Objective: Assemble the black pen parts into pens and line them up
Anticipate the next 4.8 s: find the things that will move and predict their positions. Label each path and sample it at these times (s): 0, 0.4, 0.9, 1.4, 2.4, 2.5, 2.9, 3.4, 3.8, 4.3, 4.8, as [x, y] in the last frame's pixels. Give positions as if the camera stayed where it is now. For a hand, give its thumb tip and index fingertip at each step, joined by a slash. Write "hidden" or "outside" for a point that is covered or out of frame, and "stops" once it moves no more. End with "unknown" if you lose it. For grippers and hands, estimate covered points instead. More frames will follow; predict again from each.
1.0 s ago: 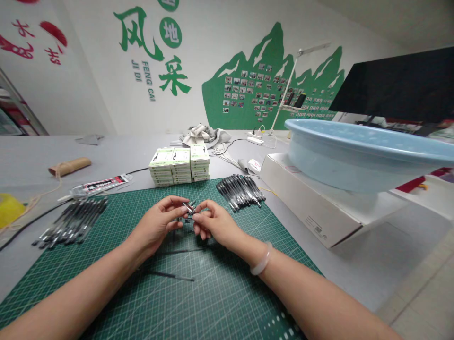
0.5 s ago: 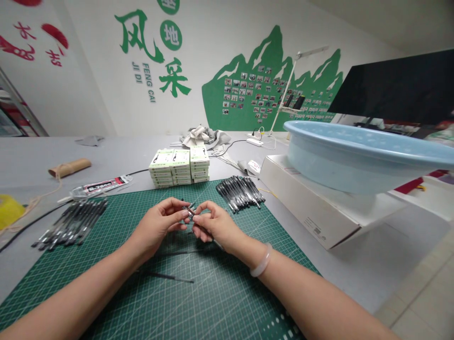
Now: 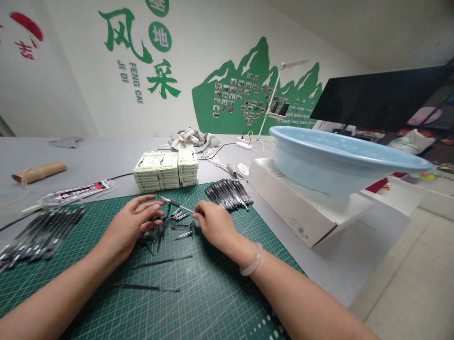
black gel pen: [182, 209] [229, 187] hidden hidden hidden hidden hidden hidden hidden hidden hidden
black gel pen: hidden hidden hidden hidden [197, 207] [196, 211] [187, 217] [185, 220] [185, 224] [180, 216] [187, 226]
clear pen cap with black clip: hidden hidden hidden hidden [168, 209] [164, 207] [165, 206] [172, 212] [173, 214] [168, 209] [176, 215]
left hand: [162, 206]/[158, 197] [157, 205]/[154, 198] [87, 207]/[73, 214] unknown
right hand: [196, 214]/[197, 215] [234, 194]/[234, 193] [227, 197]/[232, 193] [205, 204]/[203, 205] [193, 208]/[190, 207] [190, 211]/[187, 211] [187, 220]/[179, 224] [185, 223]/[179, 229] [181, 224]/[176, 232] [184, 226]/[184, 219] [183, 223]/[184, 218]

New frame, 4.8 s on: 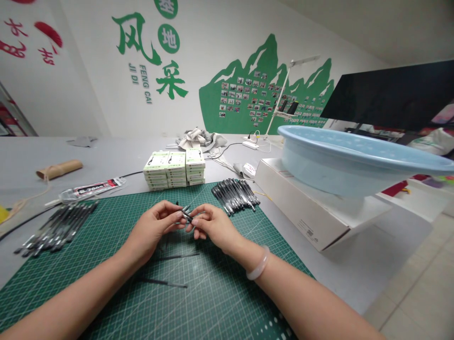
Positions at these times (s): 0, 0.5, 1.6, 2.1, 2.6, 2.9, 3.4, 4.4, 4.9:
black gel pen: [194, 224] [200, 232] [239, 191] hidden hidden hidden hidden hidden hidden
black gel pen: hidden hidden hidden [92, 210] [189, 215] [210, 214] [200, 210] [197, 218] [197, 220]
left hand: [184, 214]/[182, 211] [184, 213]/[182, 209] [102, 200]/[95, 198] [97, 216]/[81, 219] [185, 221]/[179, 228] [186, 223]/[189, 221] [184, 218]/[184, 216] [184, 216]/[187, 212] [183, 218]/[188, 216]
right hand: [191, 221]/[192, 216] [188, 220]/[192, 217] [241, 195]/[241, 194] [231, 193]/[231, 191] [191, 214]/[191, 215] [209, 197]/[210, 207] [197, 210]/[197, 217] [196, 221]/[194, 219] [195, 222]/[195, 228]

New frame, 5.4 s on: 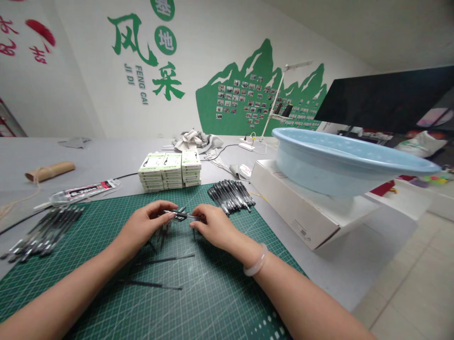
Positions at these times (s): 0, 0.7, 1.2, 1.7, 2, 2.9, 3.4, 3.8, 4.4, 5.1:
black gel pen: [187, 215] [238, 190] hidden hidden hidden hidden hidden hidden hidden hidden
black gel pen: hidden hidden hidden hidden [163, 216] [208, 199] [191, 218] [189, 221] [190, 221] [222, 194]
clear pen cap with black clip: hidden hidden hidden hidden hidden [181, 216] [168, 218] [174, 220] [176, 219] hidden
left hand: [176, 213]/[177, 209] [164, 206]/[164, 204] [85, 205]/[73, 210] unknown
right hand: [192, 224]/[191, 220] [236, 195]/[237, 194] [234, 193]/[236, 193] [220, 195]/[218, 192] [189, 217]/[187, 210] [206, 196]/[202, 203] [191, 219]/[183, 216] [188, 224]/[184, 223] [187, 225]/[184, 227] [227, 198]/[227, 198]

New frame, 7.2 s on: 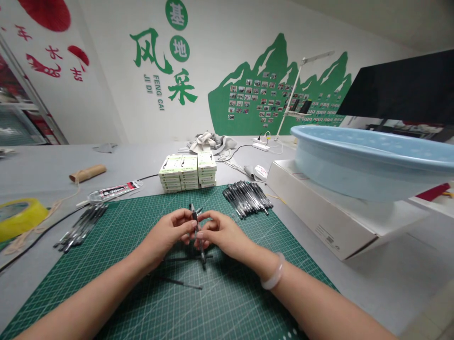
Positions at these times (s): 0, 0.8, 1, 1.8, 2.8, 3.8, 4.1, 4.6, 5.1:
black gel pen: [199, 237] [218, 209] [218, 209] [211, 209] [205, 217] [236, 190] [243, 194] hidden hidden
bunch of uncapped black pens: [82, 227] [82, 227] [82, 227] [82, 227] [82, 227] [82, 227] [82, 227] [89, 221] [93, 217]
clear pen cap with black clip: hidden hidden [176, 214] [182, 211] [189, 214] [224, 179] hidden hidden hidden
left hand: [200, 221]/[197, 223] [172, 209]/[174, 209] [176, 210]/[177, 210] [185, 210]/[184, 207] [191, 213]/[193, 213] [179, 202]/[178, 198] [177, 202]/[177, 199] [116, 190]/[116, 189] [119, 206]/[103, 205]
right hand: [196, 234]/[198, 221] [217, 208]/[217, 206] [217, 209]/[217, 208] [214, 213]/[210, 211] [209, 219]/[203, 218] [242, 197]/[241, 198] [249, 198]/[248, 198] [243, 199]/[245, 199] [239, 199]/[240, 200]

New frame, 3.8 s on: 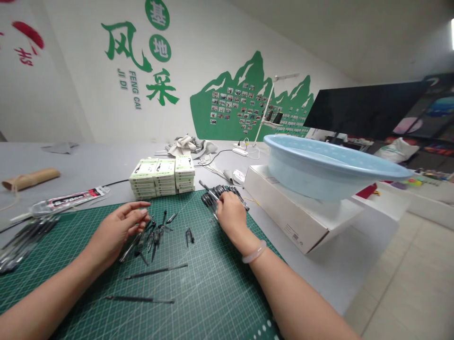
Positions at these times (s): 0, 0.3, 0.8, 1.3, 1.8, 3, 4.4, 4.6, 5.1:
bunch of uncapped black pens: [25, 242] [25, 242] [32, 237] [35, 235] [78, 241] [85, 237] [80, 236] stops
left hand: [151, 210]/[151, 206] [148, 210]/[150, 206] [71, 199]/[71, 198] [75, 218]/[52, 218] [115, 219]/[94, 204] [118, 233]/[111, 238] [161, 215]/[164, 213] [165, 217]/[168, 215] [168, 221]/[171, 220]
right hand: [219, 202]/[218, 203] [226, 203]/[225, 203] [221, 204]/[223, 203] [216, 204]/[218, 205] [215, 204]/[217, 206] [210, 208]/[209, 209] [193, 221]/[186, 217] [191, 223]/[184, 219] [184, 228]/[179, 228]

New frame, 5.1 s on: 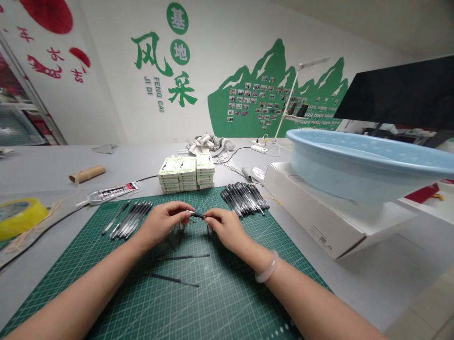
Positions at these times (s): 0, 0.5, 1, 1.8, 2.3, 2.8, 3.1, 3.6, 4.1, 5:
black gel pen: [203, 217] [242, 192] hidden hidden hidden hidden hidden hidden hidden hidden
black gel pen: hidden hidden hidden [188, 213] [216, 207] [220, 203] [224, 200] [224, 201] [215, 208] [207, 213]
clear pen cap with black clip: hidden hidden [208, 230] [208, 230] [208, 230] [208, 230] [208, 230] [209, 229] [184, 203] [195, 210]
left hand: [192, 213]/[194, 213] [163, 198]/[165, 197] [135, 206]/[131, 208] [191, 212]/[189, 219] [175, 203]/[173, 206] [174, 218]/[175, 220] [187, 221]/[188, 223] [207, 229]/[213, 230] [184, 203]/[186, 200] [194, 211]/[197, 207]
right hand: [206, 221]/[201, 221] [248, 197]/[247, 196] [245, 200]/[247, 197] [202, 218]/[200, 210] [214, 204]/[209, 207] [219, 201]/[214, 204] [222, 198]/[217, 202] [222, 198]/[218, 203] [213, 209]/[207, 210] [209, 217]/[205, 215]

